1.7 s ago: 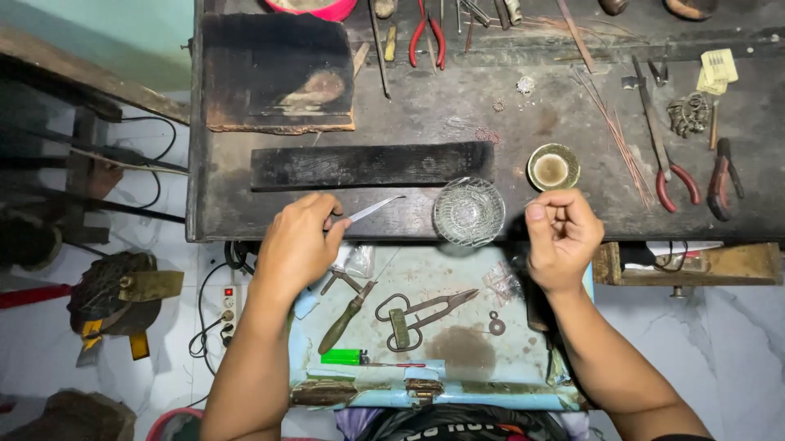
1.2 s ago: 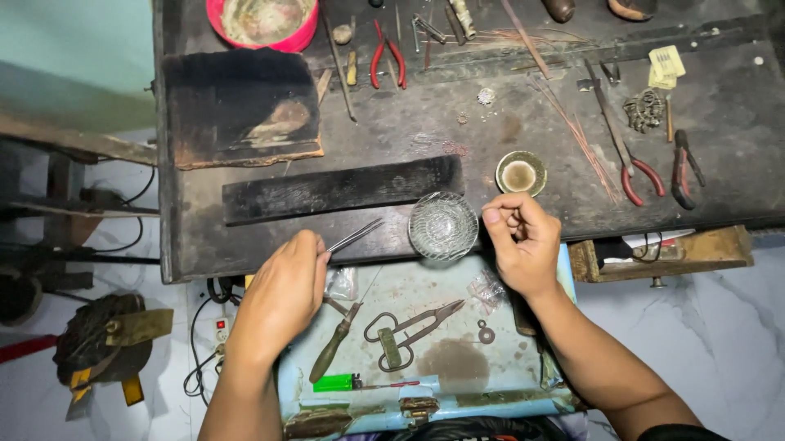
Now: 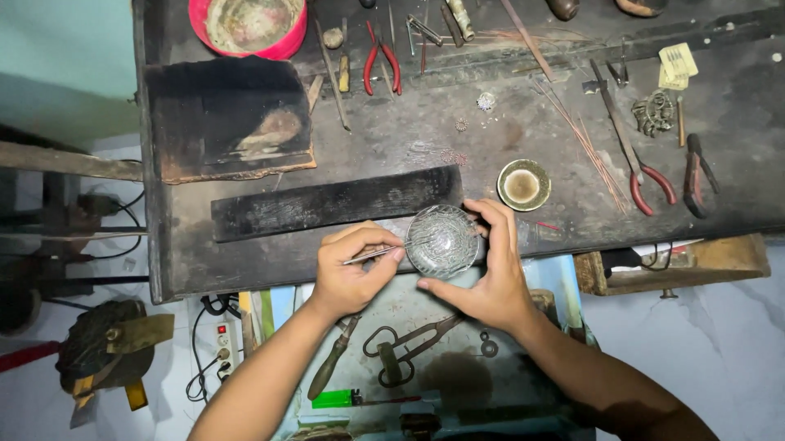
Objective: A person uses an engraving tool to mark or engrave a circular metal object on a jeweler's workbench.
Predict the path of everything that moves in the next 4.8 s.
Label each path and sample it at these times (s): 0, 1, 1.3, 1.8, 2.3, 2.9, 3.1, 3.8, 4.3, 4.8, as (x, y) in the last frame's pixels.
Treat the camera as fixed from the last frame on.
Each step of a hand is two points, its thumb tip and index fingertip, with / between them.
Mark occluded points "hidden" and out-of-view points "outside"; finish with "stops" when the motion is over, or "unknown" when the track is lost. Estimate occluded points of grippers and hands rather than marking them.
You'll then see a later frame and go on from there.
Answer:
metal tweezers: (378, 252) (396, 263) (399, 264) (400, 262) (399, 262) (399, 262) (399, 262) (393, 238) (401, 225) (402, 225)
round patterned glass dish with silver filigree: (442, 240) (443, 244) (444, 245) (444, 245) (444, 245) (445, 245) (445, 245) (459, 247) stops
left hand: (402, 249)/(401, 245) (415, 258)/(413, 258) (416, 255)/(416, 257) (416, 255)/(416, 256) (413, 255)/(413, 257) (414, 254)/(416, 256) (414, 254)/(416, 256) (410, 227)/(408, 230) (413, 216)/(412, 218) (414, 216)/(412, 216)
right hand: (418, 281)/(467, 202) (420, 276)/(465, 201) (421, 277)/(462, 202) (421, 278)/(460, 204) (421, 278)/(460, 204) (421, 278)/(460, 206) (421, 278)/(460, 206) (443, 285)/(485, 191) (442, 287)/(479, 191) (440, 289)/(475, 193)

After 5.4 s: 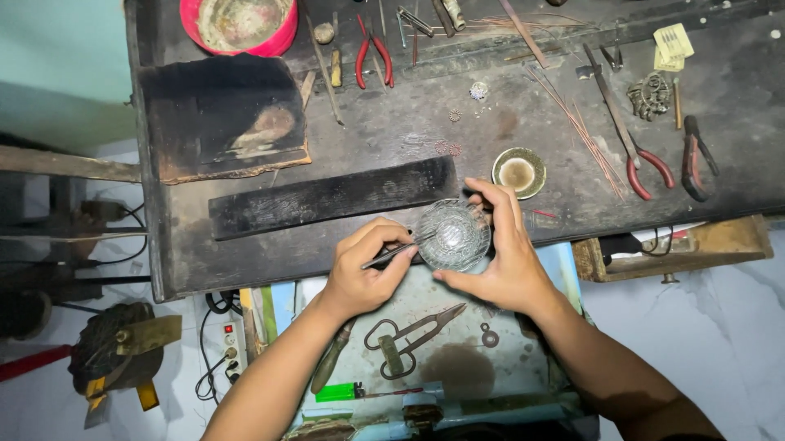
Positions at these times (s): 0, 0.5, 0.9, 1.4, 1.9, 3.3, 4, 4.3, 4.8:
metal tweezers: (397, 251) (406, 257) (405, 257) (412, 258) (410, 258) (391, 211) (391, 210) (388, 252) (408, 258)
left hand: (414, 244)/(410, 243) (421, 250)/(423, 250) (419, 251)/(419, 251) (427, 252)/(428, 252) (427, 251)/(428, 251) (403, 205)/(403, 203) (402, 204)/(401, 202) (413, 243)/(408, 243) (424, 253)/(424, 251)

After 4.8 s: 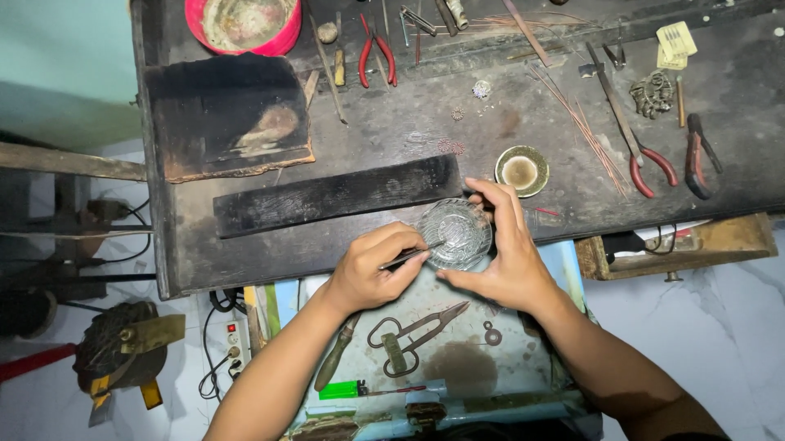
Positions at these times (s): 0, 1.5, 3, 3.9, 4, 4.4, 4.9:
metal tweezers: (412, 255) (410, 251) (390, 257) (417, 257) (417, 257) (387, 231) (403, 204)
left hand: (428, 250)/(427, 249) (427, 243)/(429, 243) (418, 249)/(414, 249) (429, 253)/(431, 253) (429, 253)/(431, 253) (415, 223)/(413, 224) (415, 194)/(415, 195)

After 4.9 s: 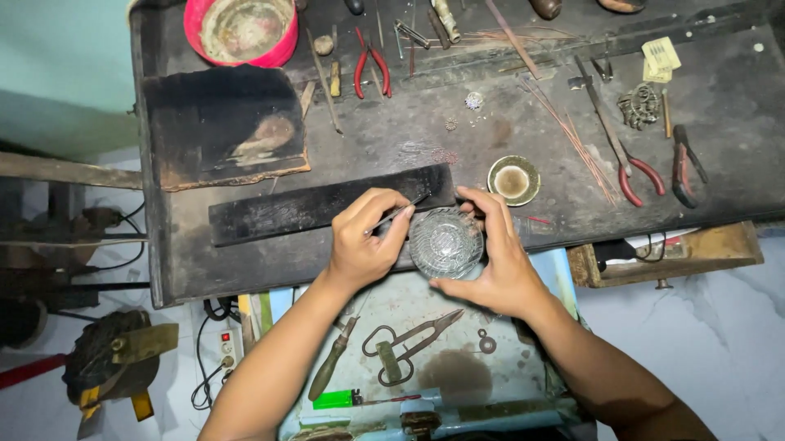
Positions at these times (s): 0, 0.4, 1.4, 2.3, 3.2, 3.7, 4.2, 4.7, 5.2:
metal tweezers: (396, 213) (397, 213) (396, 212) (384, 243) (407, 256) (407, 257) (381, 219) (388, 214) (390, 214)
left hand: (408, 203)/(408, 204) (409, 203)/(409, 203) (407, 203)/(407, 202) (411, 235)/(402, 239) (425, 253)/(427, 254) (426, 253)/(428, 254) (396, 212)/(395, 212) (400, 206)/(400, 204) (402, 207)/(402, 204)

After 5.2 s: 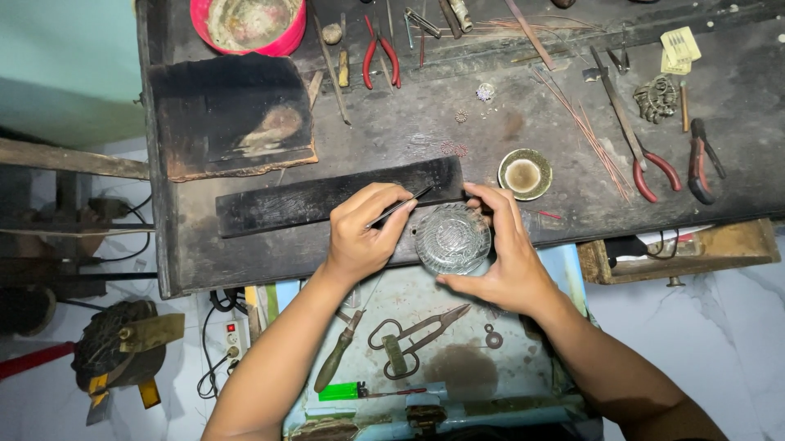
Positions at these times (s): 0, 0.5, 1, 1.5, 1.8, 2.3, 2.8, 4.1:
metal tweezers: (399, 207) (397, 205) (398, 205) (388, 240) (408, 254) (414, 256) (415, 255) (366, 212)
left hand: (412, 199)/(411, 197) (411, 198)/(410, 195) (411, 199)/(410, 196) (420, 231)/(414, 233) (431, 250)/(429, 252) (433, 250)/(436, 254) (435, 251)/(437, 253) (386, 201)/(383, 207)

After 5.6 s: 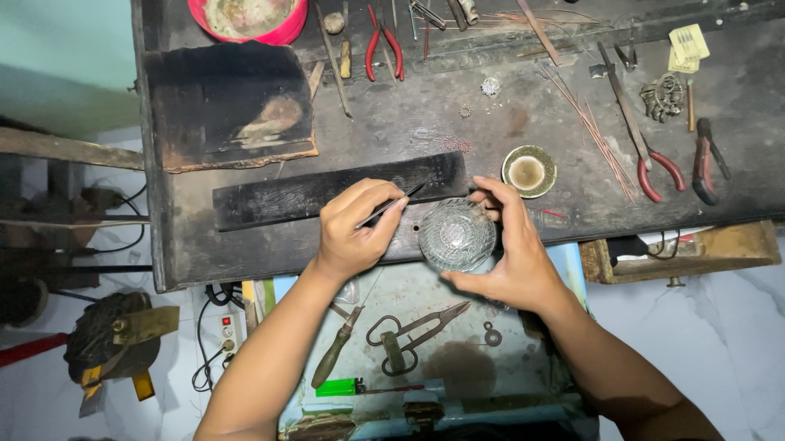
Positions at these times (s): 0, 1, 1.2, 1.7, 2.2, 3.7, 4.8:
metal tweezers: (389, 206) (396, 204) (394, 203) (396, 201) (405, 248) (414, 255) (396, 245)
left hand: (403, 198)/(403, 196) (409, 198)/(410, 195) (408, 197)/(407, 194) (408, 194)/(408, 194) (429, 243)/(424, 248) (432, 250)/(431, 256) (424, 237)/(423, 245)
right hand: (444, 275)/(476, 179) (444, 276)/(472, 182) (443, 277)/(474, 182) (442, 276)/(471, 183) (444, 276)/(469, 185) stops

